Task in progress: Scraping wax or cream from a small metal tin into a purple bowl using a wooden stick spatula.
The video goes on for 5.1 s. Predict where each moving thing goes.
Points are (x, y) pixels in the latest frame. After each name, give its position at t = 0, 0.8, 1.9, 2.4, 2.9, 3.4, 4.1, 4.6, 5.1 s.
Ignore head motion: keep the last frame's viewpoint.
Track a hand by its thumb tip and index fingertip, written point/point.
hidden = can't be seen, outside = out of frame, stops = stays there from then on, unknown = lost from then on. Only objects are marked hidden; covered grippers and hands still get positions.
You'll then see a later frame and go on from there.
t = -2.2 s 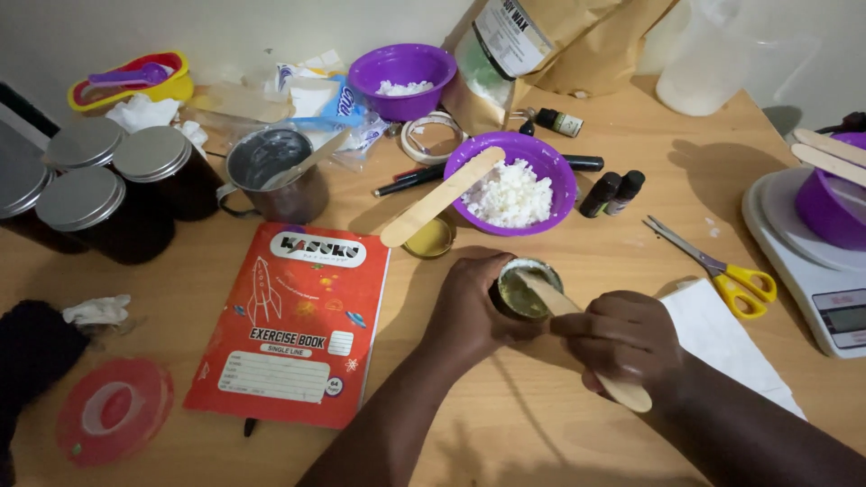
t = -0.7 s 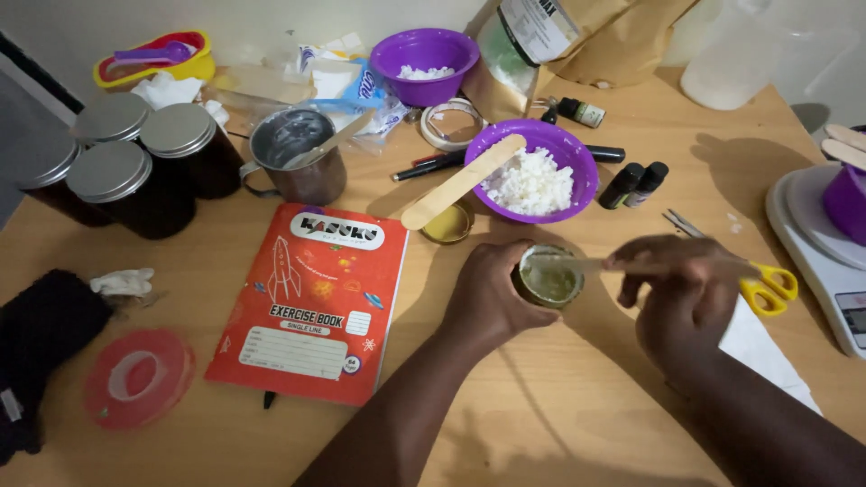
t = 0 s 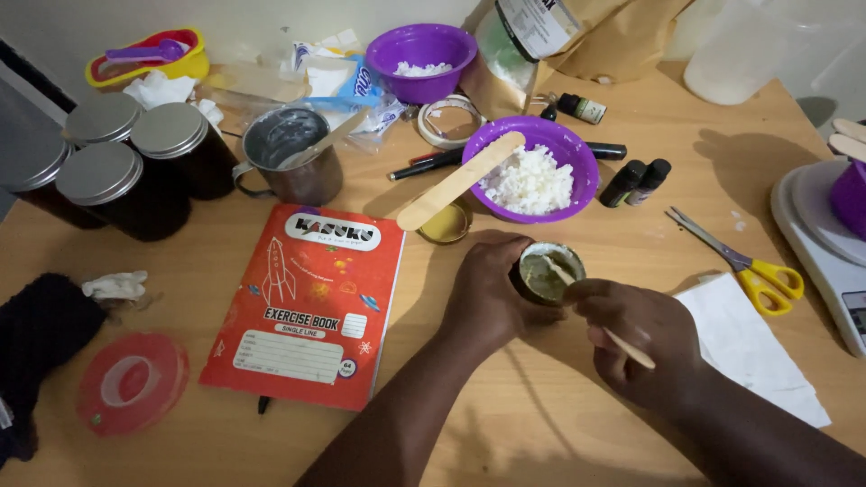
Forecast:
small gold metal tin: (548, 275) (555, 276) (523, 257) (541, 279) stops
wooden stick spatula: (599, 314) (624, 300) (639, 285) (630, 301) (628, 330) (616, 328) (642, 293) (648, 301) (631, 307)
left hand: (564, 319)/(544, 280) (565, 335)/(540, 240) (552, 284)/(520, 234) (565, 321)/(559, 268) (566, 326)/(542, 267) (562, 323)/(544, 277) (556, 325)/(548, 260) stops
right hand: (613, 318)/(586, 320) (693, 344)/(626, 322) (672, 303)/(642, 266) (639, 348)/(669, 310) (605, 383)/(630, 354) (627, 321)/(606, 359) (687, 284)/(672, 320) (691, 289)/(654, 322) (682, 287)/(640, 339)

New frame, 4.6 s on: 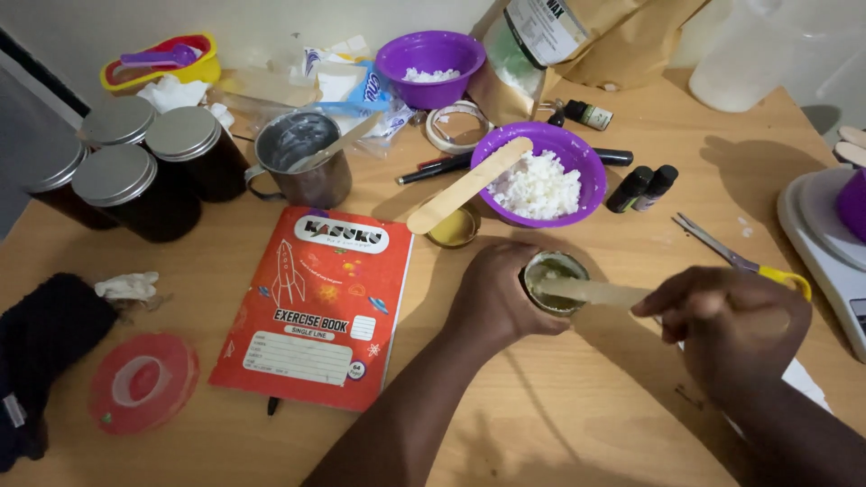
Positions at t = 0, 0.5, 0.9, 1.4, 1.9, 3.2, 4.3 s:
small gold metal tin: (553, 284) (554, 282) (553, 281) (556, 281) (558, 281) (557, 282) (547, 256)
wooden stick spatula: (660, 303) (642, 309) (647, 292) (667, 336) (671, 317) (656, 284) (653, 237)
left hand: (565, 323)/(559, 264) (568, 322)/(558, 265) (570, 323)/(565, 257) (578, 323)/(564, 272) (573, 319)/(556, 267) (572, 320)/(556, 268) (589, 286)/(552, 238)
right hand: (704, 290)/(665, 325) (695, 288)/(651, 341) (687, 262)/(684, 313) (676, 433)/(649, 337) outside/(696, 373) (759, 264)/(679, 275) (855, 324)/(772, 242)

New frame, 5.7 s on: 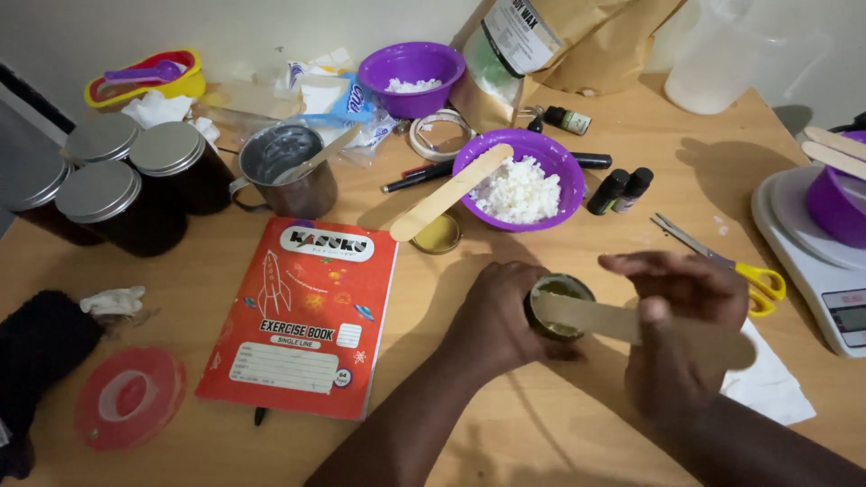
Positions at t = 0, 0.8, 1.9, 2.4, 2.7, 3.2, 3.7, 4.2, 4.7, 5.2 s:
wooden stick spatula: (641, 327) (655, 305) (671, 330) (641, 334) (663, 317) (658, 313) (654, 308) (645, 318) (648, 317) (652, 325)
left hand: (583, 361)/(569, 312) (576, 364)/(566, 296) (567, 353)/(568, 316) (561, 341)/(558, 314) (568, 350)/(570, 312) (569, 355)/(566, 307) (569, 358)/(575, 307) (569, 351)/(571, 318) (568, 359)/(570, 318) (568, 363)/(568, 315)
right hand: (652, 304)/(675, 268) (763, 270)/(703, 320) (687, 314)/(707, 344) (639, 339)/(678, 360) (675, 306)/(702, 333) (667, 297)/(707, 324) (663, 290)/(701, 315) (651, 304)/(683, 329) (648, 300)/(685, 334) (650, 313)/(646, 349)

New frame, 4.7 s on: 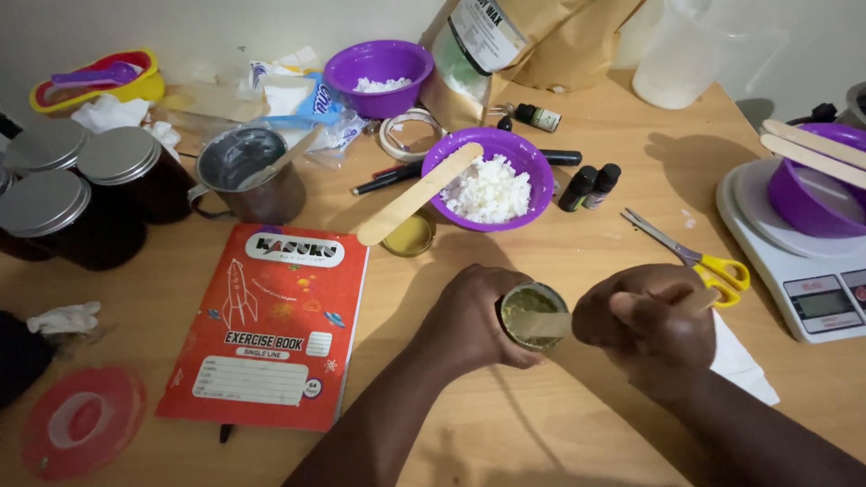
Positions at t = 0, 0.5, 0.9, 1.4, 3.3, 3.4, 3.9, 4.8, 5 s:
wooden stick spatula: (614, 315) (619, 322) (611, 320) (628, 316) (635, 351) (627, 370) (656, 329) (628, 363) (589, 374)
left hand: (541, 359)/(542, 317) (541, 362)/(541, 314) (538, 357)/(535, 323) (541, 359)/(540, 318) (535, 356)/(528, 314) (534, 355)/(523, 312) (536, 356)/(520, 284) stops
right hand: (613, 299)/(650, 331) (617, 310)/(615, 346) (610, 310)/(648, 336) (617, 293)/(670, 321) (641, 354)/(630, 378) (632, 384)/(603, 386) (680, 343)/(674, 346) (631, 387)/(659, 420) (583, 442)/(603, 437)

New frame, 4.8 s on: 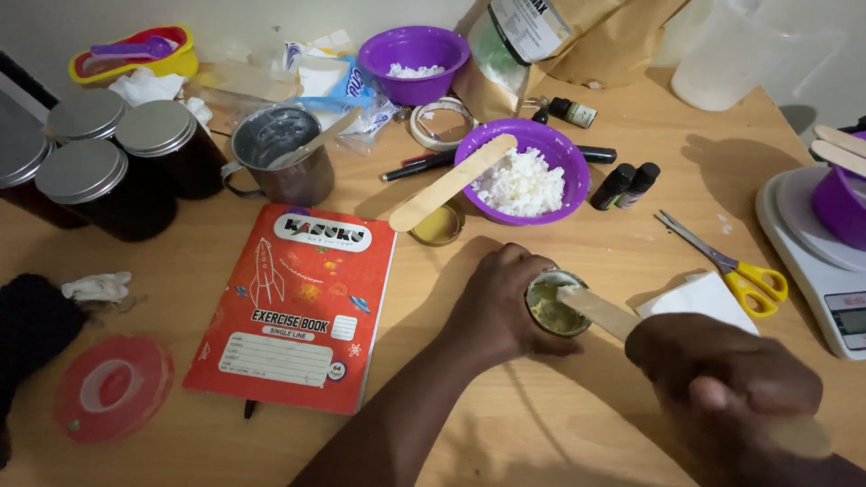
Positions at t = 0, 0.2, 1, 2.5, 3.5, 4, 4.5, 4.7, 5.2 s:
small gold metal tin: (558, 303) (558, 302) (564, 288) (473, 269) (464, 268) stops
wooden stick spatula: (683, 363) (635, 372) (723, 279) (586, 330) (575, 296) (562, 308) (569, 330) (567, 328) (568, 303)
left hand: (578, 354)/(558, 282) (577, 350)/(557, 277) (568, 333)/(560, 235) (456, 223)/(465, 238) (451, 228)/(456, 236) (448, 229)/(454, 239) stops
right hand: (691, 386)/(713, 423) (630, 440)/(645, 437) (741, 251)/(662, 257) (580, 330)/(548, 294) (569, 281)/(544, 273) (553, 289)/(529, 276) (560, 328)/(528, 294) (556, 326)/(528, 292) (564, 292)/(541, 278)

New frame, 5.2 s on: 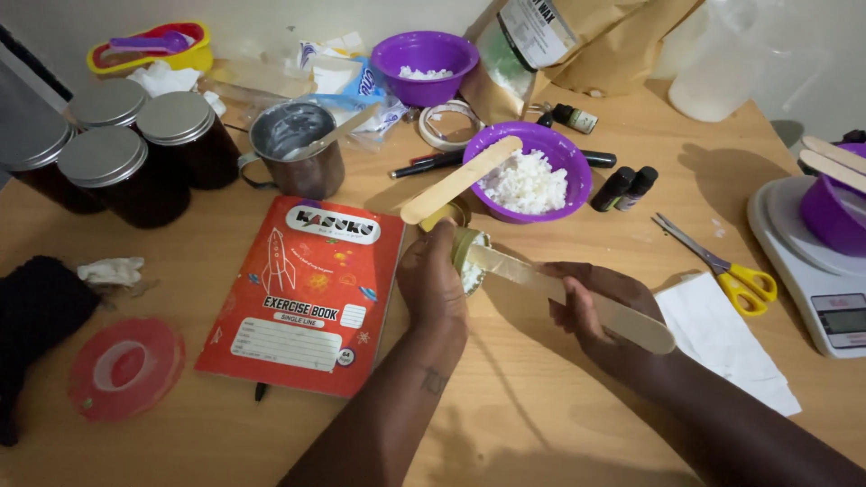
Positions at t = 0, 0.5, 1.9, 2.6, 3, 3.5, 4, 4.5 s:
small gold metal tin: (468, 260) (471, 261) (465, 253) (467, 259) (469, 253) (463, 249) (558, 146) (567, 141)
wooden stick spatula: (571, 296) (564, 285) (587, 297) (561, 290) (569, 315) (598, 299) (666, 223) (644, 207)
left hand: (457, 216)/(463, 231) (456, 216)/(461, 220) (448, 212)/(455, 222) (454, 215)/(458, 224) (455, 214)/(462, 224) (435, 203)/(443, 211) (585, 122)/(577, 115) (601, 132)/(593, 112)
right hand: (568, 285)/(546, 272) (567, 265)/(539, 267) (579, 287)/(555, 268) (556, 277)/(530, 270) (557, 310)/(534, 278) (586, 300)/(577, 274) (696, 249)/(637, 207) (657, 210)/(624, 195)

